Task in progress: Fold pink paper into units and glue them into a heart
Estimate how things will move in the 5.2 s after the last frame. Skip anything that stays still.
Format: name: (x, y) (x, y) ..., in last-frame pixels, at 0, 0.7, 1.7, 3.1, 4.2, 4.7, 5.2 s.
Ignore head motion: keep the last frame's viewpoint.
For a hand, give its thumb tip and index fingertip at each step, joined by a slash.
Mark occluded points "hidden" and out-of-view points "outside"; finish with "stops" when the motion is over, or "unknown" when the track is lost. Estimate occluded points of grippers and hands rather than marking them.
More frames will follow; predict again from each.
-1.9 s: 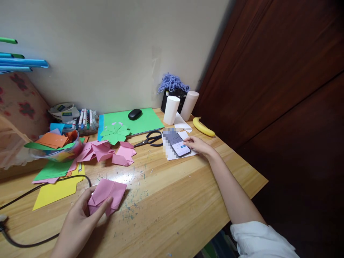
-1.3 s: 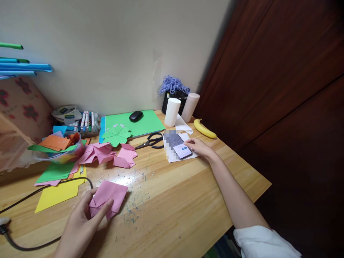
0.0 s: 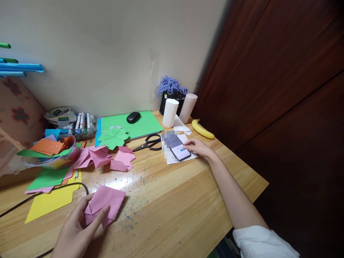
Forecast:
pink origami heart: (106, 204) (105, 203) (106, 203) (106, 205) (97, 207) stops
left hand: (109, 206)/(102, 196) (109, 205)/(102, 196) (110, 205)/(102, 196) (109, 207)/(105, 198) (99, 210)/(97, 194) stops
right hand: (182, 147)/(185, 146) (181, 140)/(176, 134) (184, 138)/(179, 139) (184, 137)/(181, 139) (104, 204)/(107, 204) (104, 201)/(109, 205) (106, 196)/(108, 203)

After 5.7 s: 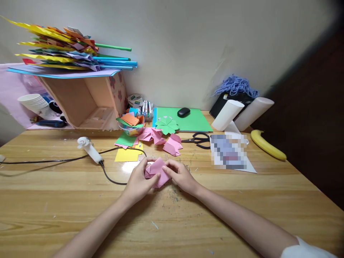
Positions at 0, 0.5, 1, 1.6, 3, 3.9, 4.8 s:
pink origami heart: (157, 172) (158, 172) (159, 172) (159, 173) (166, 161) (185, 135) (185, 139)
pink folded paper unit: (173, 145) (173, 145) (173, 145) (173, 145) (173, 145) (173, 145) (90, 184)
left hand: (160, 174)/(158, 162) (159, 173)/(158, 162) (159, 173)/(158, 163) (158, 176)/(159, 162) (153, 162)/(158, 158) (153, 161)/(156, 159) (69, 183)/(75, 185)
right hand: (164, 167)/(162, 172) (163, 168)/(162, 173) (162, 170)/(163, 175) (162, 174)/(162, 175) (174, 166)/(171, 165) (184, 146)/(177, 143) (86, 163)/(90, 161)

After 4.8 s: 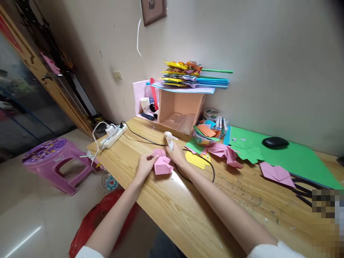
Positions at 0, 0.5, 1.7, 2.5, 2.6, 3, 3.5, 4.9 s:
pink folded paper unit: (162, 163) (159, 165) (159, 168) (158, 167) (158, 167) (157, 166) (158, 166) (241, 177)
white hot glue gun: (169, 140) (180, 151) (175, 159) (175, 158) (175, 158) (175, 158) (175, 159) (176, 143)
left hand: (160, 155)/(159, 158) (156, 157)/(157, 158) (158, 159)/(157, 161) (156, 158)/(156, 160) (156, 158)/(156, 160) (156, 158)/(155, 159) (155, 157)/(155, 158) (241, 177)/(244, 185)
right hand: (167, 147)/(169, 147) (179, 158)/(180, 167) (173, 165)/(176, 172) (173, 164)/(177, 173) (173, 163)/(177, 173) (174, 163)/(177, 172) (173, 165)/(173, 167) (257, 175)/(250, 169)

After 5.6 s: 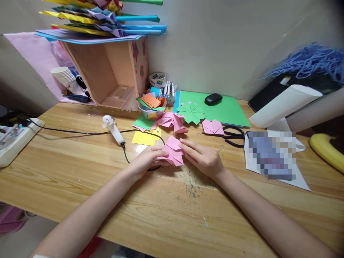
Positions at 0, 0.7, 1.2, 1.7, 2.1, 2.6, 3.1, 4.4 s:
pink folded paper unit: (173, 152) (169, 157) (170, 156) (172, 159) (173, 159) (171, 163) (179, 167) (96, 156)
white hot glue gun: (113, 130) (113, 130) (113, 130) (113, 130) (113, 130) (113, 130) (113, 130) (109, 135)
left hand: (170, 154)/(176, 154) (169, 148)/(171, 152) (168, 148)/(165, 156) (173, 158)/(172, 161) (171, 153)/(166, 162) (174, 150)/(169, 160) (175, 157)/(168, 167) (87, 150)/(93, 151)
right hand: (186, 153)/(178, 147) (184, 159)/(173, 156) (180, 151)/(176, 146) (178, 155)/(177, 158) (179, 153)/(178, 156) (177, 156)/(180, 161) (176, 157)/(175, 154) (114, 141)/(118, 137)

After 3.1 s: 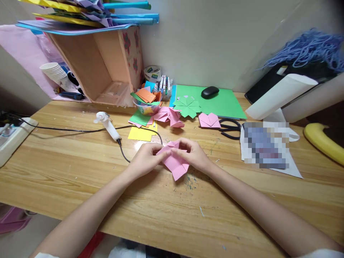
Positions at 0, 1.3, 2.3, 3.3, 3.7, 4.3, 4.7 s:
pink folded paper unit: (175, 161) (91, 153) (92, 158) (93, 157) (92, 156) (89, 156) (145, 154)
white hot glue gun: (108, 125) (108, 132) (100, 143) (104, 141) (106, 139) (114, 126) (114, 127)
left hand: (170, 151)/(164, 161) (82, 148)/(88, 149) (78, 150)/(87, 154) (78, 150)/(86, 154) (78, 150)/(86, 152) (75, 149)/(86, 149) (132, 140)/(138, 137)
right hand: (172, 151)/(171, 148) (109, 138)/(113, 134) (99, 155)/(105, 158) (102, 153)/(110, 156) (103, 150)/(112, 155) (111, 137)/(114, 137) (156, 136)/(152, 146)

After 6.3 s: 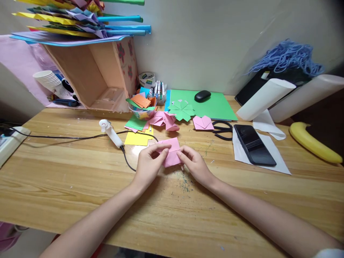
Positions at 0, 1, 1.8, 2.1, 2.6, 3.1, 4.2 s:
pink folded paper unit: (170, 152) (174, 154) (172, 153) (172, 154) (175, 156) (171, 153) (166, 145)
left hand: (170, 150)/(171, 146) (172, 158)/(177, 151) (170, 157)/(175, 149) (170, 157)/(175, 149) (173, 159)/(179, 152) (169, 156)/(174, 148) (168, 148)/(167, 145)
right hand: (178, 152)/(178, 159) (178, 155)/(172, 149) (179, 153)/(179, 158) (177, 154)/(174, 153) (175, 157)/(172, 146) (181, 151)/(176, 155) (182, 160)/(178, 161)

